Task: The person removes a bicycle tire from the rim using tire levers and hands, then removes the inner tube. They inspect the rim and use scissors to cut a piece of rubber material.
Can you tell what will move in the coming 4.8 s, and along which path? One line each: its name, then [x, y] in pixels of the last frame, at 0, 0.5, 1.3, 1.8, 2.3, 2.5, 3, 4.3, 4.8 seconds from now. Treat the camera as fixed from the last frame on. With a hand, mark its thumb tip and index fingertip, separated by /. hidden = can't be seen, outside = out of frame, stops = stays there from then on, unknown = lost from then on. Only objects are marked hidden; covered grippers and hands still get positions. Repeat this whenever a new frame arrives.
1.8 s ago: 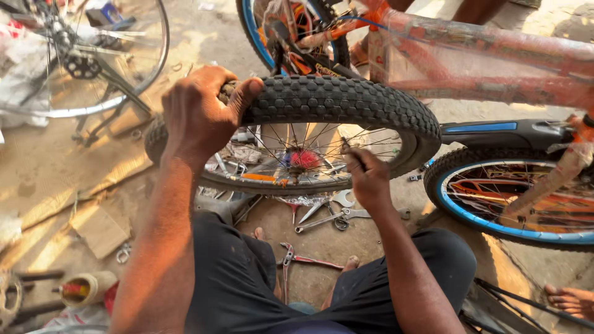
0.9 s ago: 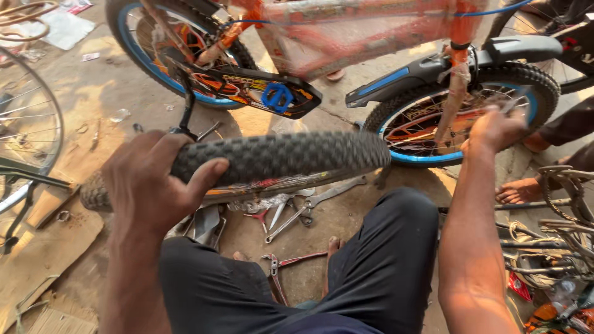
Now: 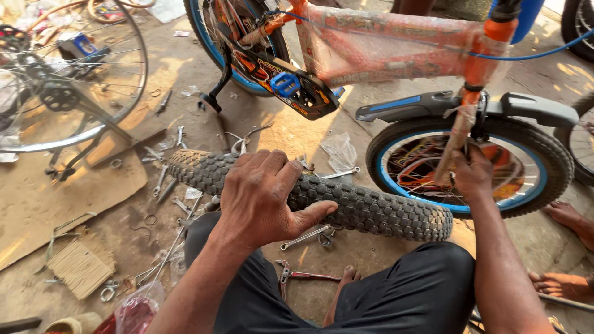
bicycle wheel with knobby black tire: [311, 197] [300, 219] [306, 174] [374, 171] [417, 159] [427, 157] [432, 155] [464, 176] [461, 159]
thin metal tire lever: [467, 150] [409, 126] [432, 99] [517, 139] [489, 143] [479, 136] [441, 158] [446, 174] hidden
left hand: [335, 206]/[296, 174] [310, 229]/[268, 197] [314, 153]/[273, 140] [310, 142]/[288, 112] [398, 114]/[403, 97] [430, 134]/[423, 113] [453, 130]/[494, 79] [474, 156]/[445, 133] [537, 163]/[500, 130]
right hand: [455, 151]/[457, 146] [402, 126]/[407, 118] [424, 116]/[422, 108] [509, 157]/[510, 142] [491, 157]/[495, 150] [502, 143]/[502, 139] [437, 153]/[431, 153] [439, 164]/[438, 153] [352, 173]/[352, 165]

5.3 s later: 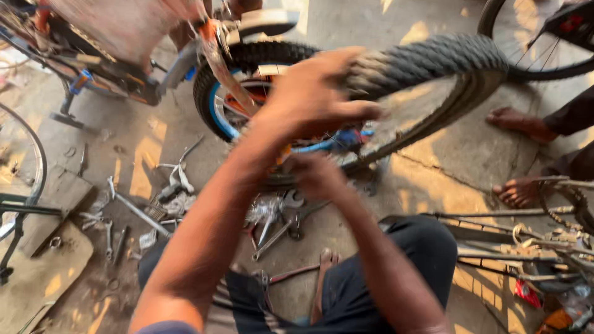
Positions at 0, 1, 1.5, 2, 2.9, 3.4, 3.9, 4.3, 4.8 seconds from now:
bicycle wheel with knobby black tire: [371, 116] [364, 109] [356, 120] [357, 115] [345, 129] [323, 143] [328, 142] [322, 144] [333, 145]
thin metal tire lever: hidden hidden hidden hidden hidden [372, 120] [329, 157] [300, 183] [322, 129]
left hand: [381, 112]/[362, 44] [358, 95]/[337, 54] [299, 130]/[283, 81] [369, 98]/[341, 58] [264, 194]/[235, 153] [277, 133]/[272, 73] [279, 137]/[266, 92] [250, 160]/[221, 124] [297, 156]/[287, 117]
right hand: [293, 177]/[291, 166] [271, 192]/[269, 191] [269, 181]/[255, 166] [283, 165]/[282, 161] [298, 152]/[294, 152] [382, 98]/[380, 102] [337, 117]/[328, 119] [297, 192]/[296, 179] [349, 119]/[355, 114]

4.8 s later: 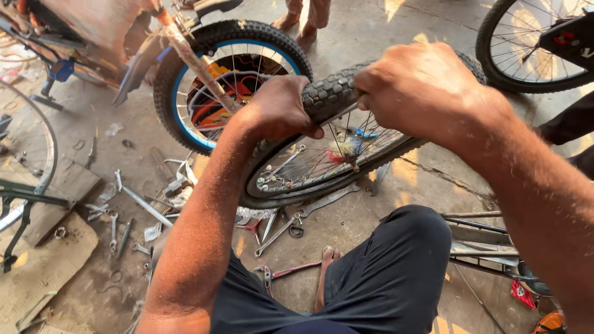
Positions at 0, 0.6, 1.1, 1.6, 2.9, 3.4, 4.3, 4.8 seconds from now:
bicycle wheel with knobby black tire: [353, 130] [359, 126] [365, 143] [363, 127] [365, 117] [361, 111] [348, 110] [339, 111]
thin metal tire lever: [345, 111] [353, 118] hidden hidden hidden hidden hidden [404, 135]
dark rubber inner tube: hidden hidden hidden hidden hidden hidden [320, 148] [352, 133]
left hand: [319, 138]/[309, 103] [327, 125]/[323, 98] [358, 137]/[360, 104] [360, 114]/[319, 101] [270, 123]/[291, 136] [312, 108]/[325, 131] [291, 65]/[303, 88] [299, 73]/[295, 97]
right hand: [371, 101]/[376, 98] [374, 137]/[371, 135] [383, 129]/[387, 121] [347, 119]/[345, 111] [311, 166]/[308, 153] [335, 144]/[335, 143] [332, 143]/[331, 147] [395, 141]/[394, 136]

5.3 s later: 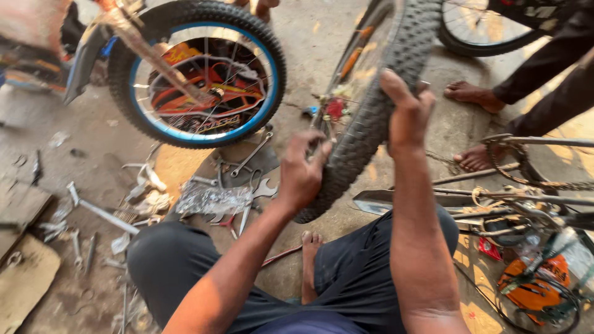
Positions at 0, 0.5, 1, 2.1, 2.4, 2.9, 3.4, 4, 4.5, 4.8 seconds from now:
bicycle wheel with knobby black tire: [362, 102] [306, 95] [156, 128] [101, 212] [53, 272] [52, 260] [234, 129] [207, 124] [196, 129] [196, 142]
thin metal tire lever: [422, 88] [332, 79] [289, 139] [217, 167] [232, 122] [301, 60] [406, 67] [261, 85] [233, 95] [227, 93]
dark rubber inner tube: [335, 101] [355, 88] [198, 181] [58, 158] outside [80, 278] [218, 144] [168, 157] [158, 163] hidden
left hand: [327, 144]/[322, 135] [274, 163]/[236, 138] unknown
right hand: [386, 75]/[391, 73] [305, 71]/[323, 65] [286, 96]/[291, 112] [230, 161]/[218, 158] [239, 131]/[237, 123] [299, 81]/[291, 76] [400, 86]/[391, 75] [288, 103]/[279, 87] [260, 111]/[254, 96] [238, 13]/[247, 33]

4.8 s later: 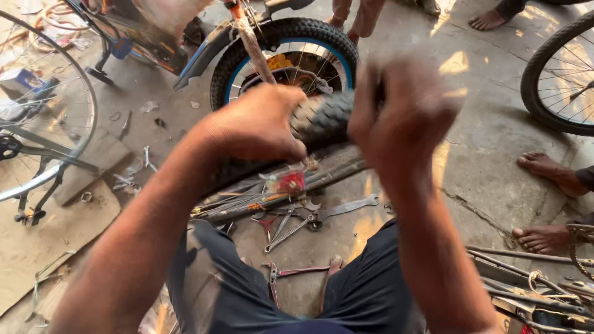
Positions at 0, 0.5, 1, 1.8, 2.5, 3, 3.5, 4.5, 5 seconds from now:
bicycle wheel with knobby black tire: [290, 160] [278, 166] [270, 179] [258, 176] [246, 164] [214, 145] [245, 138] [373, 132] [374, 130]
thin metal tire lever: [333, 129] [325, 120] [310, 129] [316, 199] [321, 261] stops
dark rubber inner tube: hidden hidden hidden hidden [304, 181] [252, 140] [265, 145] [367, 148] [371, 137]
left hand: [299, 154]/[299, 118] [305, 133]/[273, 101] [292, 142]/[260, 114] [271, 179]/[265, 179] [265, 195]/[261, 185] [233, 172]/[194, 97] unknown
right hand: [372, 69]/[373, 86] [283, 39]/[291, 42] [270, 75]/[270, 61] [434, 87]/[419, 78] [272, 130]/[292, 113] [229, 121]/[230, 82] [285, 132]/[299, 76] [272, 165]/[268, 160] [283, 157]/[281, 148]

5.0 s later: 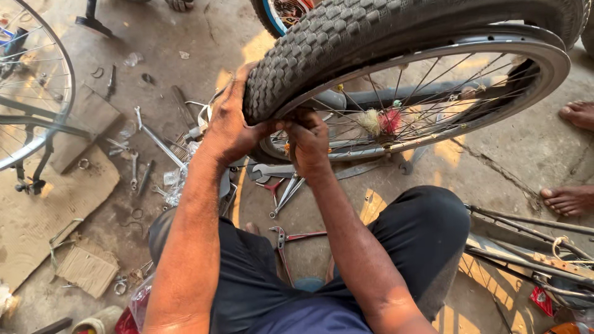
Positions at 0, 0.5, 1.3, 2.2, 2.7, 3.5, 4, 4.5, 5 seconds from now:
bicycle wheel with knobby black tire: [404, 85] [409, 95] [398, 86] [396, 84] [395, 84] [396, 83] [397, 76] [396, 76] [401, 76]
dark rubber inner tube: [399, 96] [415, 103] [408, 89] [400, 92] [409, 91] [401, 90] [401, 88] [399, 88] [406, 90]
left hand: [283, 125]/[254, 60] [291, 145]/[267, 77] [313, 138]/[274, 72] [305, 140]/[269, 79] [302, 139]/[266, 78] [303, 131]/[270, 77] [311, 132]/[275, 76] [309, 132]/[275, 77] [305, 139]/[273, 78]
right hand: [289, 121]/[287, 109] [296, 120]/[290, 117] [311, 123]/[303, 115] [303, 132]/[299, 119] [302, 122]/[293, 116] [307, 122]/[298, 114] [313, 118]/[306, 110] [311, 126]/[304, 112] [310, 129]/[300, 115]

